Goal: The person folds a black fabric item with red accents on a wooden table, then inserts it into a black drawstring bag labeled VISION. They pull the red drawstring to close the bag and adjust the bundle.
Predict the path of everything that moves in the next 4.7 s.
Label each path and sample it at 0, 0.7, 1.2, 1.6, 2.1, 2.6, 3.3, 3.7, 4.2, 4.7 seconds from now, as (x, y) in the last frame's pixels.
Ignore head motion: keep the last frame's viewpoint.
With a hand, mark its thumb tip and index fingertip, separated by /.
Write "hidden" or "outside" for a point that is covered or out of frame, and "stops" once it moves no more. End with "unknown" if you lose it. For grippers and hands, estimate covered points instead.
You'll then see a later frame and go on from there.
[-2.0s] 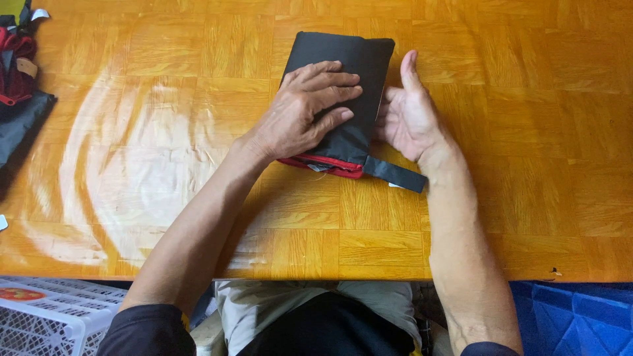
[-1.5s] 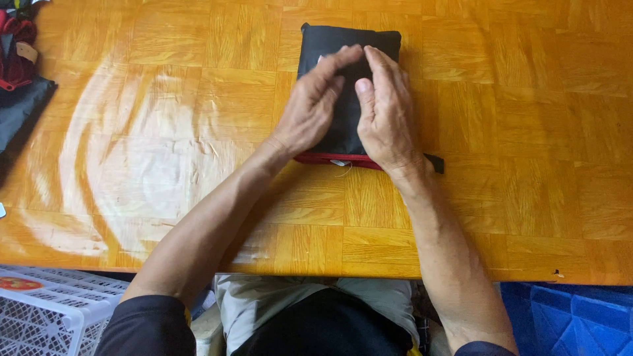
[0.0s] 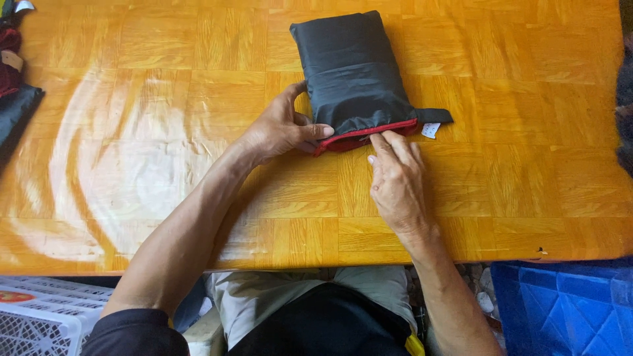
left hand: (334, 138)/(314, 91) (331, 138)/(313, 88) (338, 135)/(317, 93) (336, 133)/(316, 97) (336, 128)/(318, 106) (342, 138)/(339, 133) (341, 138)/(338, 138) (339, 140)/(340, 137) (332, 138)/(335, 134) (334, 141)/(333, 135)
right hand: (373, 153)/(369, 131) (349, 162)/(356, 141) (331, 157)/(337, 147) (332, 150)/(338, 155) (332, 162)/(357, 140) (330, 161)/(352, 152) (341, 157)/(349, 155) (346, 156)/(352, 157) stops

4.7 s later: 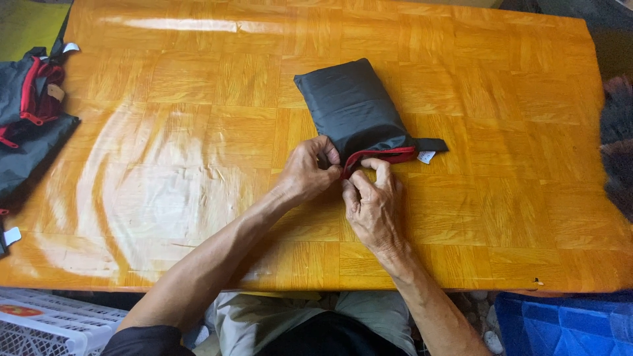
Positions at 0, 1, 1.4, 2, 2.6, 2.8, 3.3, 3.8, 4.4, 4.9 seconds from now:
black VISION pouch with red zipper: (352, 113) (357, 115) (355, 117) (354, 128) (349, 139) (344, 140) (374, 133) (345, 144) (341, 160) (341, 160)
left hand: (338, 169)/(337, 164) (340, 175)/(339, 170) (337, 175)/(336, 167) (318, 183)/(320, 175) (325, 125)/(310, 116) (326, 130)/(316, 141) (343, 142)/(354, 113) (342, 129)/(313, 106) (328, 122)/(320, 124) (341, 136)/(326, 121)
right hand: (347, 183)/(352, 187) (380, 169)/(386, 177) (384, 169)/(385, 179) (411, 174)/(418, 184) (352, 109)/(370, 81) (347, 114)/(368, 84) (386, 96)/(349, 94) (369, 126)/(352, 106) (350, 112)/(348, 121) (361, 104)/(364, 122)

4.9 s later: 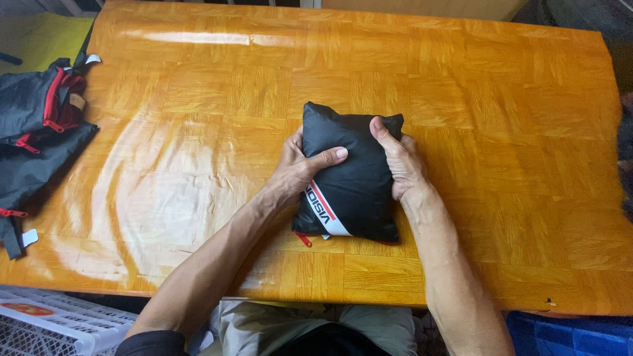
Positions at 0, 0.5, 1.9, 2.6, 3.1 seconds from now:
black VISION pouch with red zipper: (349, 173) (346, 168) (348, 161) (344, 157) (343, 157)
left hand: (350, 150)/(335, 135) (344, 139)/(326, 130) (349, 146)/(334, 139) (338, 132)/(328, 131) (344, 139)/(324, 127)
right hand: (371, 118)/(373, 136) (349, 127)/(362, 129) (350, 135)/(356, 127) (346, 132)/(351, 128) (354, 128)/(358, 128)

